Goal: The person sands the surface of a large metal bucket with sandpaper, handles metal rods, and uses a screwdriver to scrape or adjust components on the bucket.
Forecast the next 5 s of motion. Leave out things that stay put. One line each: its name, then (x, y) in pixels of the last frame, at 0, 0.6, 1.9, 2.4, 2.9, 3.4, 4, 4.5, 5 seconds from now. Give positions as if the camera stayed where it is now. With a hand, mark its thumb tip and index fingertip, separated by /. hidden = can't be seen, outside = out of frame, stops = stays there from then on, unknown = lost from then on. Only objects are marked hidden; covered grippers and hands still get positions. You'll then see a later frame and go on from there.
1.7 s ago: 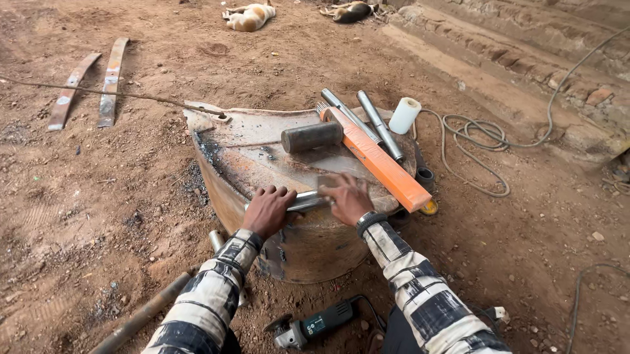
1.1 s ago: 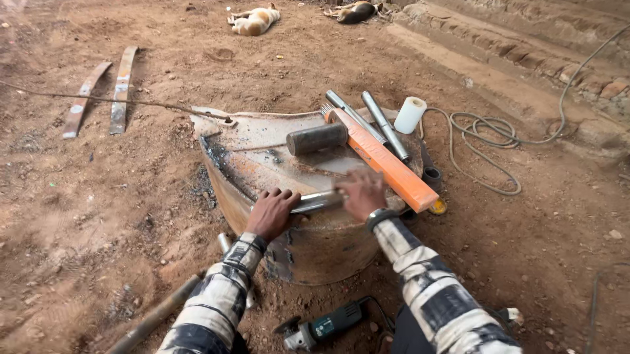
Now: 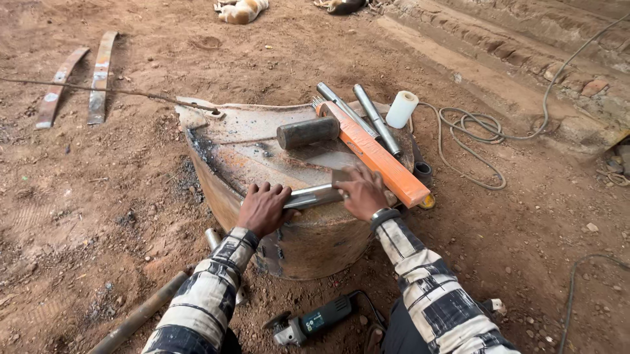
shiny steel pin with a hole: (300, 199) (297, 201) (298, 200) (303, 200) (301, 199) (299, 200) (299, 201) (302, 201) (277, 206)
reddish-brown sandpaper piece: (342, 181) (314, 187) (341, 178) (379, 179) (367, 187) (360, 194) (361, 194) (336, 206) (324, 213)
left hand: (299, 211)/(283, 196) (297, 213)/(287, 189) (296, 212)/(284, 193) (299, 215)/(286, 191) (295, 214)/(284, 192) (295, 213)/(283, 193) (298, 215)/(286, 192) (305, 215)/(293, 186) (311, 210)/(303, 204)
right hand: (345, 197)/(338, 190) (322, 203)/(312, 199) (344, 195)/(337, 187) (379, 170)/(376, 161) (377, 172)/(378, 163) (367, 178)/(372, 177) (369, 181)/(375, 179) (339, 194)/(331, 184) (322, 198)/(316, 190)

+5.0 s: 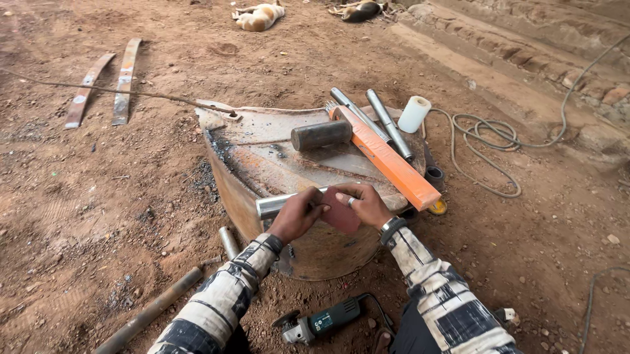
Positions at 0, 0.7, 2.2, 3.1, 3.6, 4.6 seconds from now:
shiny steel pin with a hole: (293, 203) (313, 197) (311, 197) (309, 198) (326, 205) (453, 283)
reddish-brown sandpaper piece: (339, 211) (349, 235) hidden hidden hidden (419, 250)
left hand: (326, 208)/(319, 202) (317, 199)/(302, 191) (318, 205)/(307, 189) (267, 187)/(256, 200) (304, 195)/(294, 187) (356, 247)/(348, 245)
right hand: (338, 197)/(332, 189) (355, 238)/(344, 237) (328, 209)/(334, 191) (326, 211)/(331, 181) (341, 215)/(343, 190) (459, 299)/(441, 273)

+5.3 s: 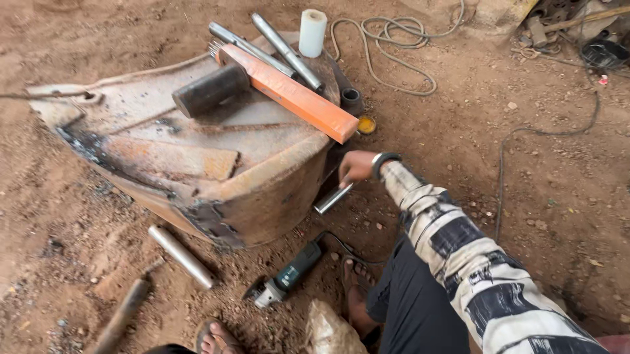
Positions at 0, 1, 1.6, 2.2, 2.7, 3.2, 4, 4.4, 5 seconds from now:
left hand: (284, 267)/(284, 247) (278, 278)/(275, 267) (152, 244)/(144, 241) (220, 245)/(217, 231) (246, 229)/(242, 216) (198, 218)/(195, 205) (63, 218)/(74, 224) (83, 264)/(85, 272) (243, 229)/(237, 218)
right hand: (343, 188)/(344, 184) (255, 225)/(273, 214) (229, 219)/(241, 209) (237, 201)/(231, 186) (269, 190)/(262, 166) (262, 191)/(247, 154) (279, 127)/(293, 84) (274, 127)/(287, 83) (290, 147)/(288, 118)

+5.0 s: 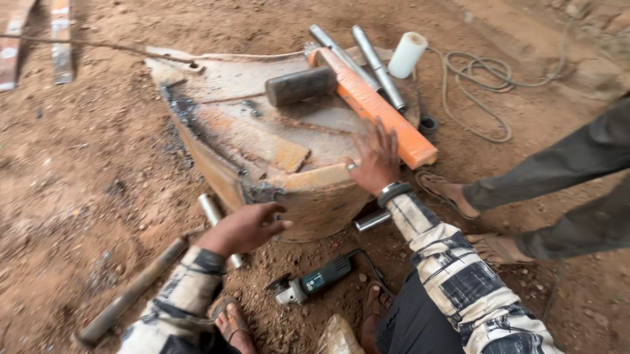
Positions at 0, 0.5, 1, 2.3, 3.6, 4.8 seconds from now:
long orange welding electrode box: (374, 106) (365, 113) (370, 122) stops
thin welding rod: hidden hidden (395, 120) (320, 158) (261, 108) (265, 101)
left hand: (288, 225)/(283, 214) (353, 251)/(343, 234) (340, 245)/(332, 229) (238, 147)/(263, 143) (308, 243)/(302, 246) (314, 245)/(305, 243)
right hand: (349, 160)/(355, 133) (404, 155)/(416, 161) (428, 149)/(424, 148) (267, 148)/(261, 138) (251, 102)/(247, 97) (240, 95)/(240, 95)

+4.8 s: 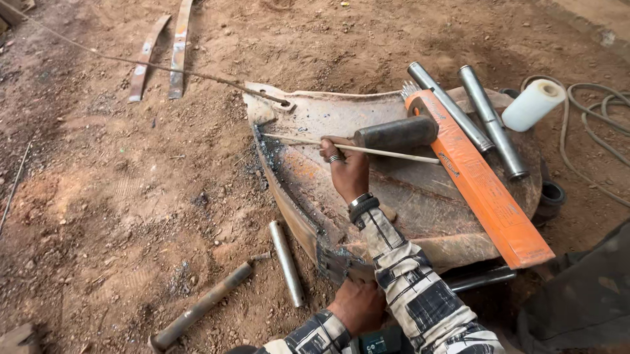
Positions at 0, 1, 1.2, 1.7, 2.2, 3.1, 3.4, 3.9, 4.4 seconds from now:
thin welding rod: (351, 148) (351, 136) (357, 125) (364, 145) (346, 144) (343, 150) (362, 138) (432, 173) (437, 189)
left hand: (388, 312)/(377, 305) (378, 296)/(362, 302) (377, 296)/(362, 301) (381, 298)/(367, 301) (382, 297)/(371, 299) (376, 298)/(369, 298) (375, 301)/(369, 300) (392, 324)/(388, 317) (394, 334)/(381, 337)
right hand: (325, 141)/(324, 139) (333, 129)/(328, 127) (323, 125)/(317, 125) (326, 136)/(322, 134) (324, 141)/(319, 141) (325, 144)/(320, 143) (332, 136)/(328, 139) (385, 181)/(379, 184) (389, 193)/(381, 192)

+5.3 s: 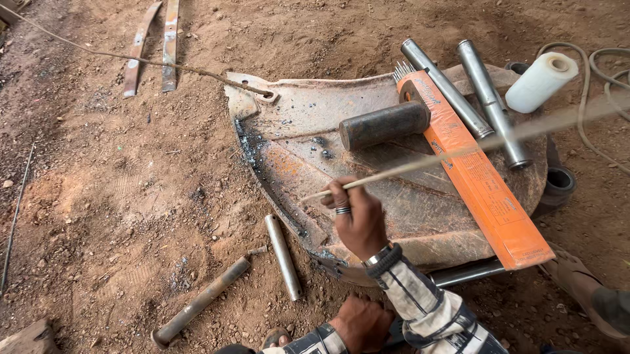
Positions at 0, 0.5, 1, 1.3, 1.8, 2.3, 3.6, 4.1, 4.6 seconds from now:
thin welding rod: (433, 160) (433, 128) (446, 155) (441, 156) (454, 173) (450, 155) (448, 162) (441, 167) (449, 168)
left hand: (383, 328)/(380, 323) (379, 315)/(379, 317) (392, 345)/(385, 331) (391, 333)/(388, 329) (391, 341)/(382, 334) (387, 337)/(378, 338) (389, 349)/(377, 338) (393, 346)/(384, 343) (403, 348)/(396, 343)
right hand: (334, 189)/(328, 189) (324, 197)/(317, 194) (346, 187)/(340, 187) (335, 192)/(326, 194) (338, 190)/(331, 189) (341, 192)/(332, 190) (339, 188)/(331, 188) (353, 195)/(343, 196) (343, 202)/(335, 204)

